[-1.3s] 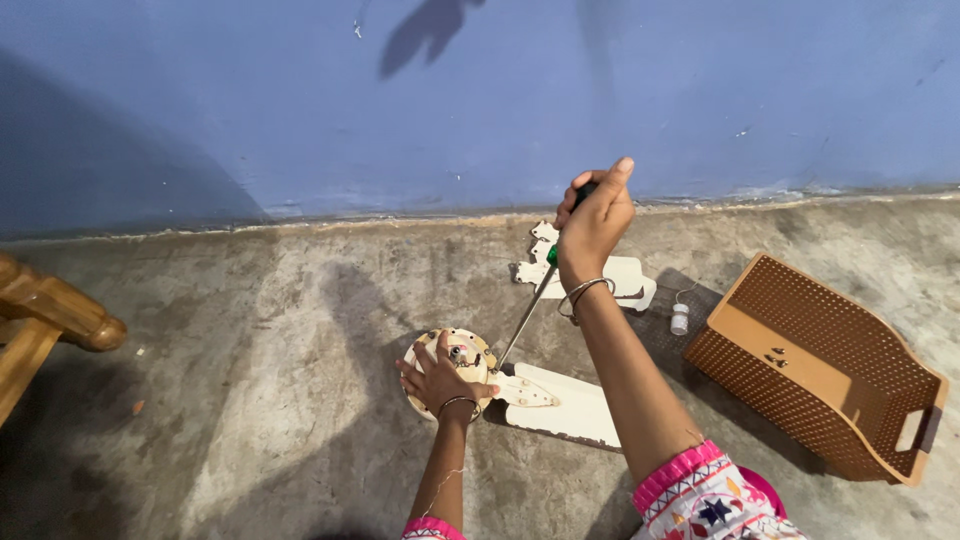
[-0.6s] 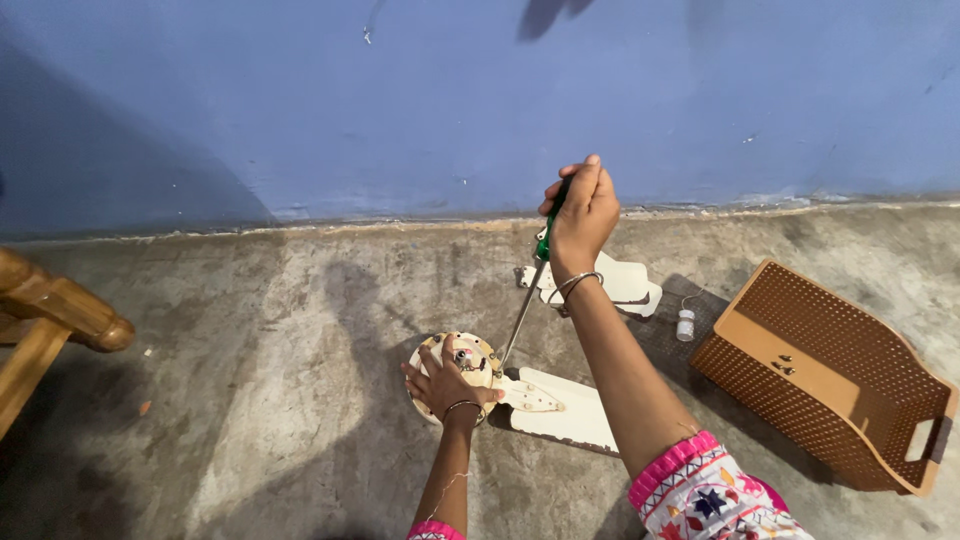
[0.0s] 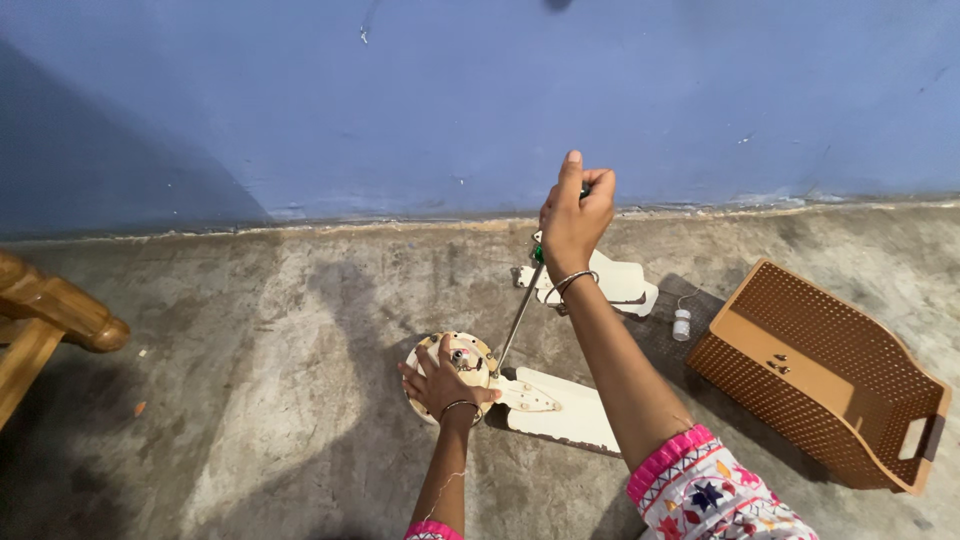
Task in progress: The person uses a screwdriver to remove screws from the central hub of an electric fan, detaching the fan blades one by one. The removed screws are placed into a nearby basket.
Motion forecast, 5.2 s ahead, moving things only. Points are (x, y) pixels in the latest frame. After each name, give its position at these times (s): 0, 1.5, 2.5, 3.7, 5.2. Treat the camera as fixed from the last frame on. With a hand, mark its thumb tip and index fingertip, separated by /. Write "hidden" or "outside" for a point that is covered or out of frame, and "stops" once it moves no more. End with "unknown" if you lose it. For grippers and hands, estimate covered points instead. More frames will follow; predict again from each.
green-handled screwdriver: (535, 276) (534, 274) (539, 280) (516, 275) (523, 275)
right hand: (578, 149)/(577, 180) (558, 163)/(555, 173) (579, 167)/(573, 191) (519, 162)/(532, 185) (575, 160)/(557, 194)

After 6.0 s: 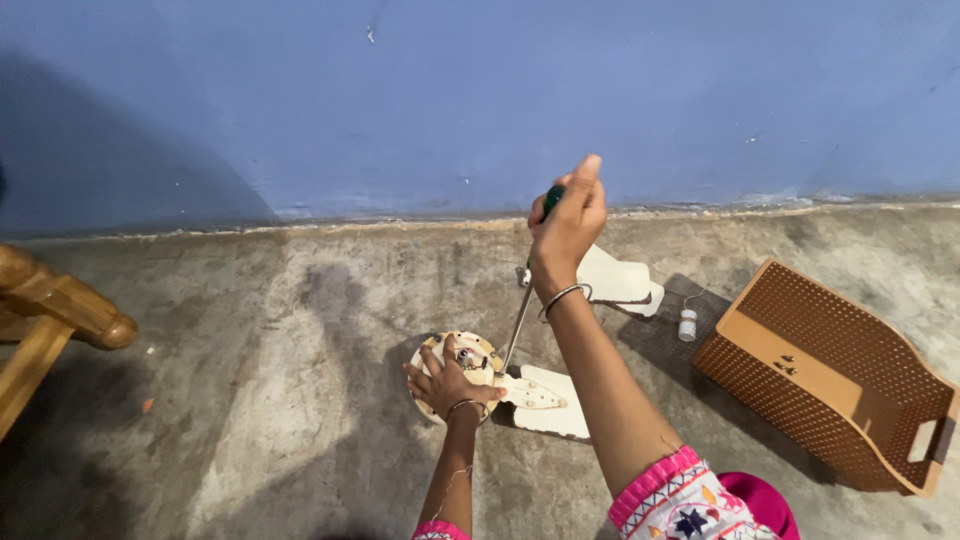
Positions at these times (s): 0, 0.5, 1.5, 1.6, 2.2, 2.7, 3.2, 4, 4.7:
green-handled screwdriver: (531, 279) (524, 280) (553, 276) (558, 275) (566, 278) (546, 273) (541, 269) (540, 275) (568, 266)
right hand: (595, 166)/(562, 191) (562, 169)/(537, 190) (600, 149)/(587, 191) (610, 150)/(592, 189) (635, 158)/(628, 187) (609, 152)/(574, 182) (623, 147)/(566, 174) (580, 153)/(578, 184) (653, 160)/(605, 178)

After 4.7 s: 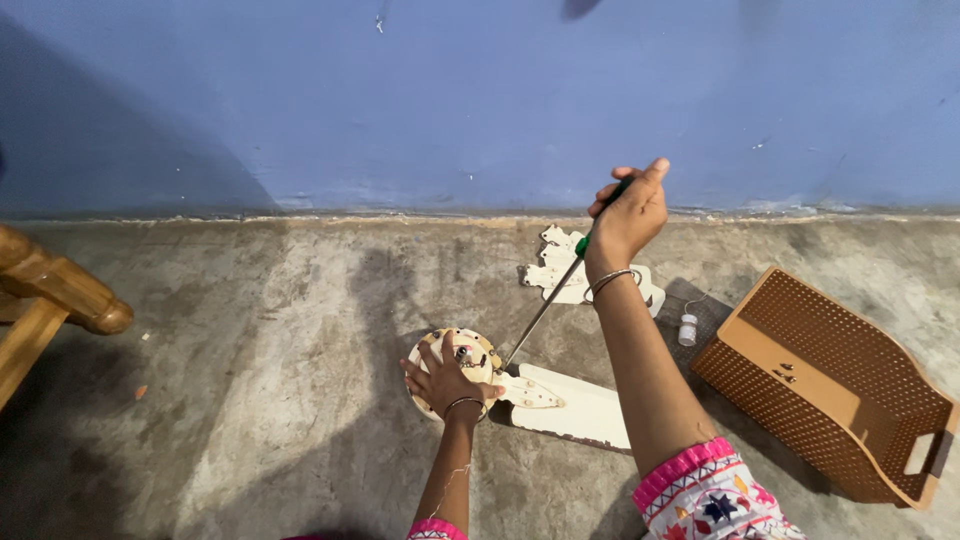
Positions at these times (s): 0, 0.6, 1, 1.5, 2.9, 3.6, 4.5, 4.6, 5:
green-handled screwdriver: (574, 266) (601, 274) (616, 284) (619, 286) (619, 286) (619, 283) (608, 286) (604, 287) (593, 279)
right hand: (666, 162)/(616, 178) (703, 190)/(673, 192) (714, 207)/(696, 215) (719, 212)/(700, 221) (722, 210)/(701, 219) (714, 213)/(691, 218) (704, 209)/(684, 215) (689, 205)/(678, 213) (666, 168)/(663, 199)

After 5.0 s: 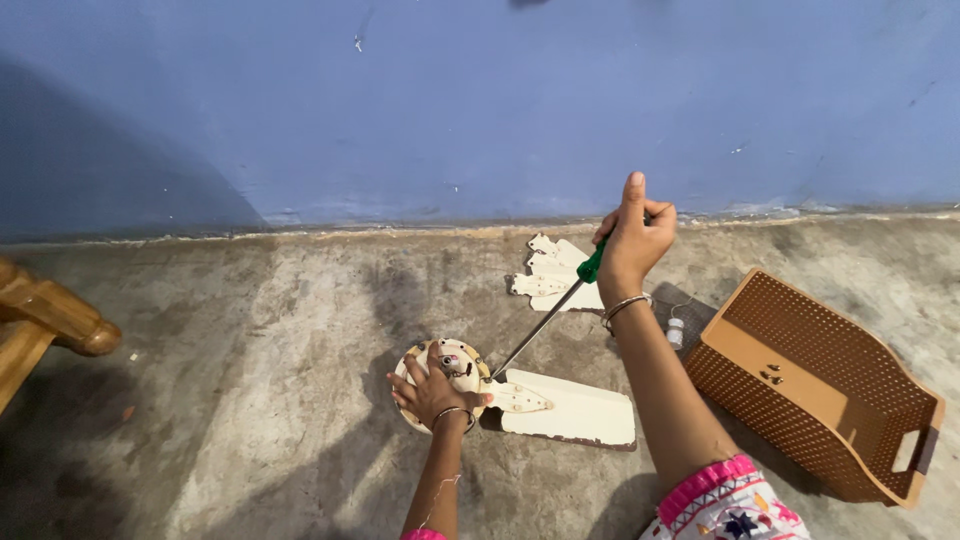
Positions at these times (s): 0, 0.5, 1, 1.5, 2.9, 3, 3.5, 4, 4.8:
green-handled screwdriver: (574, 287) (556, 282) (544, 286) (553, 280) (566, 300) (566, 300) (568, 300) (567, 305) (585, 304)
right hand: (638, 177)/(638, 207) (624, 167)/(592, 195) (637, 184)/(586, 199) (636, 186)/(601, 226) (652, 200)/(623, 237) (654, 199)/(623, 237) (658, 201)/(627, 237) (663, 216)/(632, 245) (668, 205)/(660, 243)

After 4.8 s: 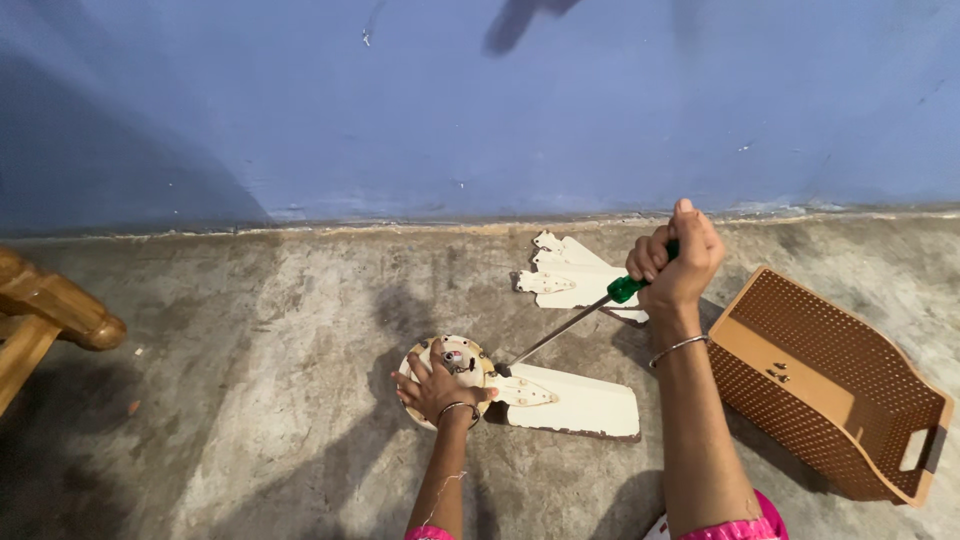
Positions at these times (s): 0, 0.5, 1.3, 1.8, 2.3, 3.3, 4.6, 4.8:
right hand: (685, 202)/(676, 241) (702, 225)/(689, 256) (705, 224)/(697, 255) (706, 226)/(695, 257) (707, 225)/(694, 257) (722, 225)/(702, 258) (661, 214)/(658, 242) (680, 248)/(671, 271)

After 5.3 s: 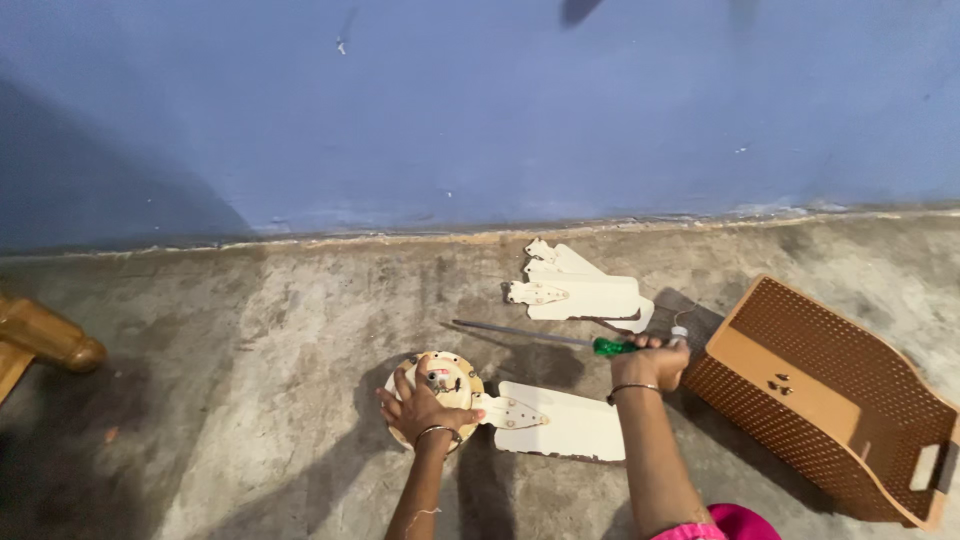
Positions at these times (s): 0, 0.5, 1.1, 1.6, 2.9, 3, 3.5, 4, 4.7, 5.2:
green-handled screwdriver: (570, 342) (558, 350) (551, 344) (551, 333) stops
left hand: (482, 419)/(426, 355) (478, 427)/(432, 355) (478, 425)/(430, 356) (479, 426)/(432, 355) (485, 426)/(433, 357) (484, 426)/(432, 356) (484, 426)/(432, 357) (482, 425)/(423, 358) (500, 353)/(506, 340) (506, 387)/(506, 375)
right hand: (683, 340)/(666, 345) (646, 399)/(642, 392) (630, 378)/(619, 379) (568, 354)/(565, 353) (487, 391)/(488, 388) (496, 386)/(498, 381) (517, 366)/(505, 375) (543, 356)/(527, 365) (572, 355)/(557, 361) (567, 372)/(550, 379)

